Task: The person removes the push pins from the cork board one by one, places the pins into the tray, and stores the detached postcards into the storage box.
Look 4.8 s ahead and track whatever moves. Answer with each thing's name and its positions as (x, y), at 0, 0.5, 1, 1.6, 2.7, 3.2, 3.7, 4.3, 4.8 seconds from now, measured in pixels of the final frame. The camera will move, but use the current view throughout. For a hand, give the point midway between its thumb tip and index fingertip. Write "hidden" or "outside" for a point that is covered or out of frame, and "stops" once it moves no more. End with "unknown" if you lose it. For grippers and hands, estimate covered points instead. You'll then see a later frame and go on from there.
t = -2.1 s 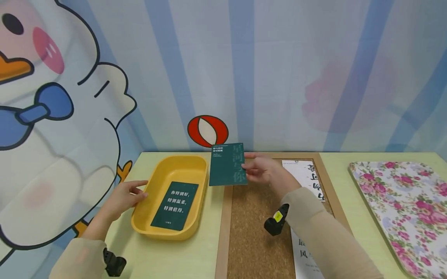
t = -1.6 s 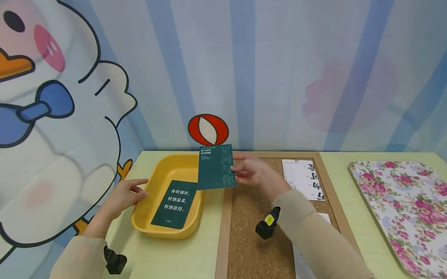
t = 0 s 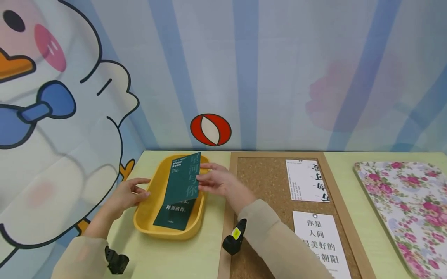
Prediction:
dark green postcard with outlined characters: (183, 178) (176, 183) (175, 191) (174, 200) (175, 208) stops
left hand: (156, 184) (156, 184) (156, 184) (156, 183) (155, 185) (155, 181) (164, 177) (191, 184) (214, 196)
right hand: (199, 168) (191, 171) (186, 177) (184, 183) (202, 175) (210, 171) (222, 170) (252, 171) (270, 175)

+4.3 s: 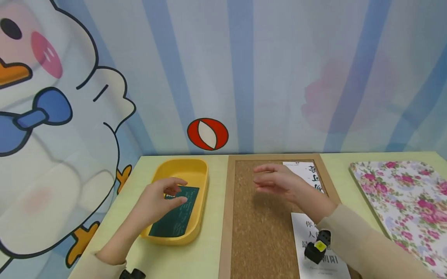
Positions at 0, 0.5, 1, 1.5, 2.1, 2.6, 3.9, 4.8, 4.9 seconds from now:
left hand: (189, 188) (212, 199) (240, 221) (264, 243) (287, 249) (299, 251) (304, 259) stops
right hand: (251, 173) (268, 177) (285, 183) (296, 190) (304, 196) (305, 199) (309, 207) (306, 212) (306, 213)

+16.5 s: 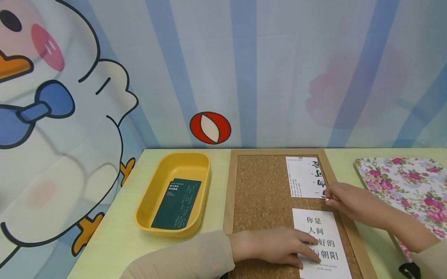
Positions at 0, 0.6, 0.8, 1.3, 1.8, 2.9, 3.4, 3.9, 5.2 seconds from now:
silver push pin: (327, 198) (344, 193) (349, 190) (361, 186) (369, 183) (383, 180) (382, 183) (381, 188) hidden
right hand: (318, 196) (331, 191) (335, 188) (346, 184) (356, 181) (368, 179) (367, 183) (366, 188) (364, 184)

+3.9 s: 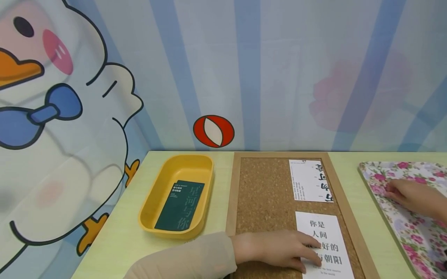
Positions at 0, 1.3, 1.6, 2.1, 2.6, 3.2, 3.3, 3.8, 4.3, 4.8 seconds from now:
left hand: (306, 259) (305, 254) (302, 250) (284, 232) (254, 214) (194, 196) (185, 194) (162, 192) (158, 192) (157, 192)
right hand: (371, 191) (368, 188) (363, 186) (349, 186) (337, 194) (320, 207) (318, 209) (311, 211) stops

